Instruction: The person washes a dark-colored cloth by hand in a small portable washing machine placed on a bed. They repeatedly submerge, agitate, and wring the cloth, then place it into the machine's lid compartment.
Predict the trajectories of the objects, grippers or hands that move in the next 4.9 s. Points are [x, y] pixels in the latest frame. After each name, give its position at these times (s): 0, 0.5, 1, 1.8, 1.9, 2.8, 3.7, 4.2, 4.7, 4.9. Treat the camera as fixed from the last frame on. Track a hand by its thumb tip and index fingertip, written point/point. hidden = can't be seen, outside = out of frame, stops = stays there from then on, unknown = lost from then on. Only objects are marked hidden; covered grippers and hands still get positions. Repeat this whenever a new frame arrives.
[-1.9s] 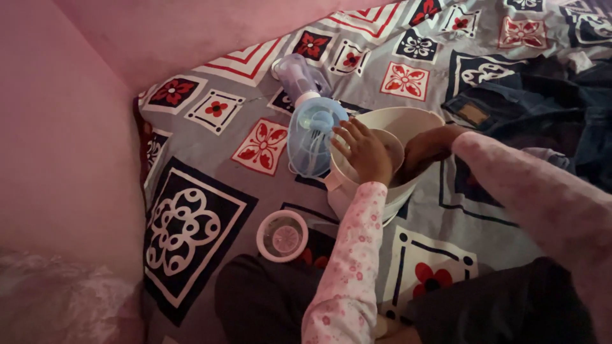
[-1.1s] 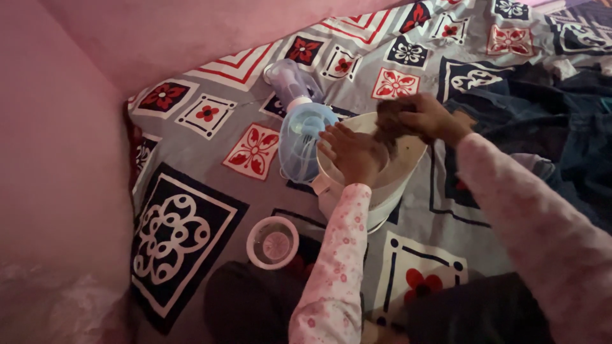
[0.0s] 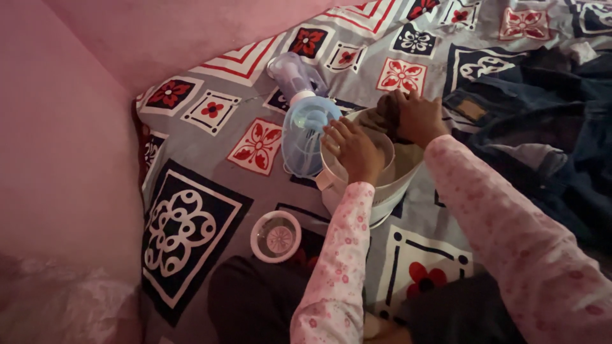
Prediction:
dark brown cloth: [384, 115] [359, 113] [377, 119] [401, 121] [403, 121] [413, 136] [417, 143] [422, 152] [417, 160] [418, 150]
left hand: [368, 139]/[340, 117] [361, 136]/[339, 117] [367, 140]/[340, 117] [358, 141]/[343, 119] [354, 137]/[344, 123] [364, 134]/[340, 126] [366, 130]/[339, 125] stops
right hand: [397, 124]/[398, 95] [360, 121]/[342, 106] [376, 120]/[374, 110] [415, 122]/[417, 104] [417, 121]/[416, 104] [401, 177]/[398, 163] [399, 174]/[399, 166] [403, 173]/[404, 168] [431, 164]/[418, 169] [416, 120]/[407, 131]

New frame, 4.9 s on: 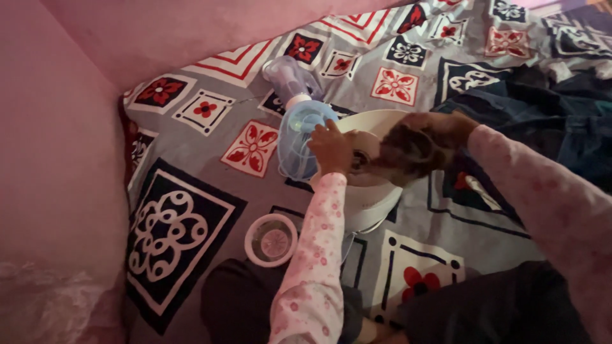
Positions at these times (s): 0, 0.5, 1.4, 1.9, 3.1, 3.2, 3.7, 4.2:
dark brown cloth: [406, 153] [352, 112] [388, 123] [392, 122] [407, 121] [408, 123] [429, 132] [397, 173]
left hand: [355, 129]/[329, 126] [336, 135]/[327, 126] [358, 133]/[332, 129] stops
right hand: [405, 124]/[396, 135] [364, 119]/[355, 95] [390, 118]/[384, 108] [401, 120]/[398, 108] [414, 146]/[424, 114] [415, 147]/[427, 117] [405, 163]/[424, 144] [387, 183]/[392, 172]

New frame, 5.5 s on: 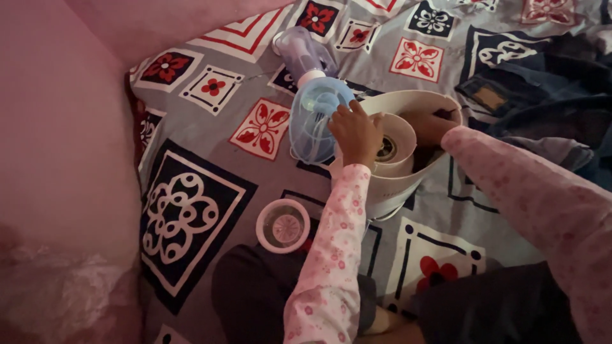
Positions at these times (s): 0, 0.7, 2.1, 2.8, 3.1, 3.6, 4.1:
dark brown cloth: [440, 118] [425, 160] [388, 71] [383, 93] [403, 95] [412, 100] [410, 96]
left hand: [381, 114]/[353, 109] [383, 115]/[354, 109] [367, 113]/[351, 110] [365, 110]/[349, 108] [368, 111]/[353, 110] stops
right hand: [397, 153]/[397, 141] [410, 171]/[412, 164] [397, 90]/[389, 62] [391, 104]/[391, 81] [417, 100]/[417, 81] [429, 106]/[426, 84] [423, 117]/[422, 96]

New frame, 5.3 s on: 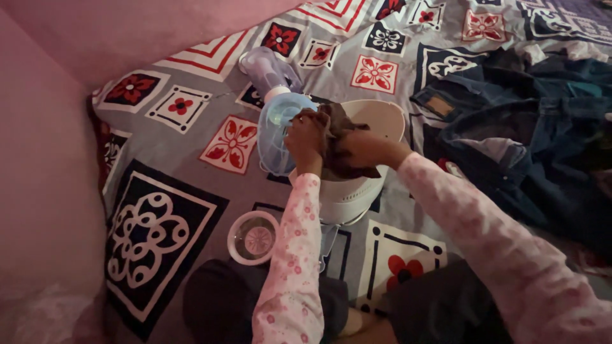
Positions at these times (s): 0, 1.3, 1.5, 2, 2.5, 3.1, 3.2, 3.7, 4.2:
dark brown cloth: [341, 139] [342, 139] [330, 147] [331, 151] [341, 151] [360, 131] [358, 130] [343, 156] [347, 124]
left hand: [316, 118]/[307, 118] [299, 107]/[300, 109] [301, 109]/[303, 112] [310, 112]/[301, 118] [321, 108]/[303, 121] [315, 107]/[305, 124] [317, 107]/[305, 123] [320, 106]/[307, 122] [313, 106]/[305, 123]
right hand: [342, 163]/[342, 157] [345, 123]/[336, 108] [327, 143]/[321, 111] [331, 125]/[337, 114] [332, 156]/[326, 146] [334, 137]/[339, 128] [333, 134]/[337, 128] [341, 149]/[324, 140] [331, 142]/[333, 139]

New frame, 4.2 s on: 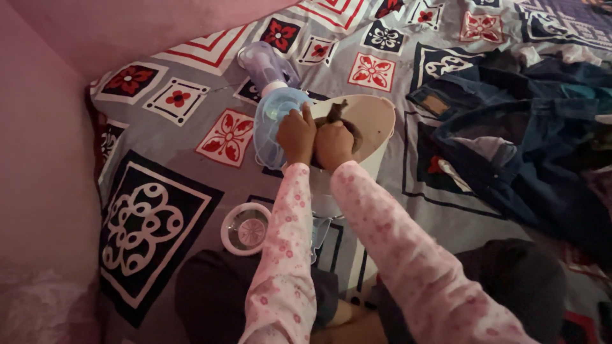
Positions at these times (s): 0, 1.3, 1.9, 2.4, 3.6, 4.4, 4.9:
dark brown cloth: [339, 122] [349, 136] [369, 88] [377, 133] [363, 138] [368, 134] [370, 137]
white plastic appliance base: [344, 153] [346, 150] [328, 151] [334, 147] [332, 152] stops
left hand: [306, 104]/[299, 121] [304, 104]/[297, 121] [309, 118]/[289, 116] [316, 117]/[298, 116] [313, 123]/[294, 120] [314, 119]/[295, 118] [317, 123]/[298, 120]
right hand: [323, 140]/[326, 137] [319, 141]/[320, 141] [381, 94]/[382, 79] [352, 148]/[353, 143] [346, 147]/[341, 132] [348, 151]/[348, 137] [346, 150]/[346, 138]

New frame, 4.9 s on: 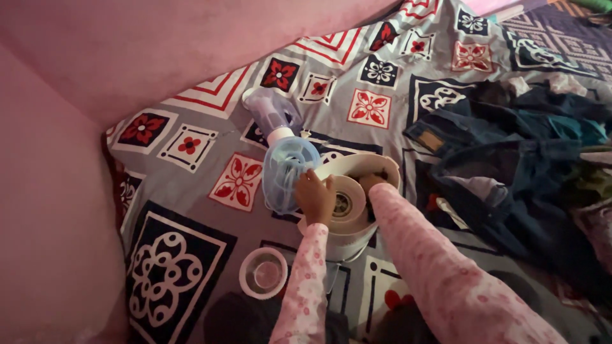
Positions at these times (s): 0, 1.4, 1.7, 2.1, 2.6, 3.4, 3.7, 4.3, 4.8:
dark brown cloth: [379, 177] [380, 178] [379, 187] [381, 182] [379, 180] [369, 177] [375, 181] [379, 171] [342, 187]
right hand: [357, 190]/[356, 177] [360, 196]/[361, 185] [360, 198]/[361, 187] [362, 201]/[363, 192] [360, 197]/[362, 189] [363, 202]/[365, 195] [366, 204]/[367, 197] [372, 200]/[374, 193] [336, 209]/[330, 189]

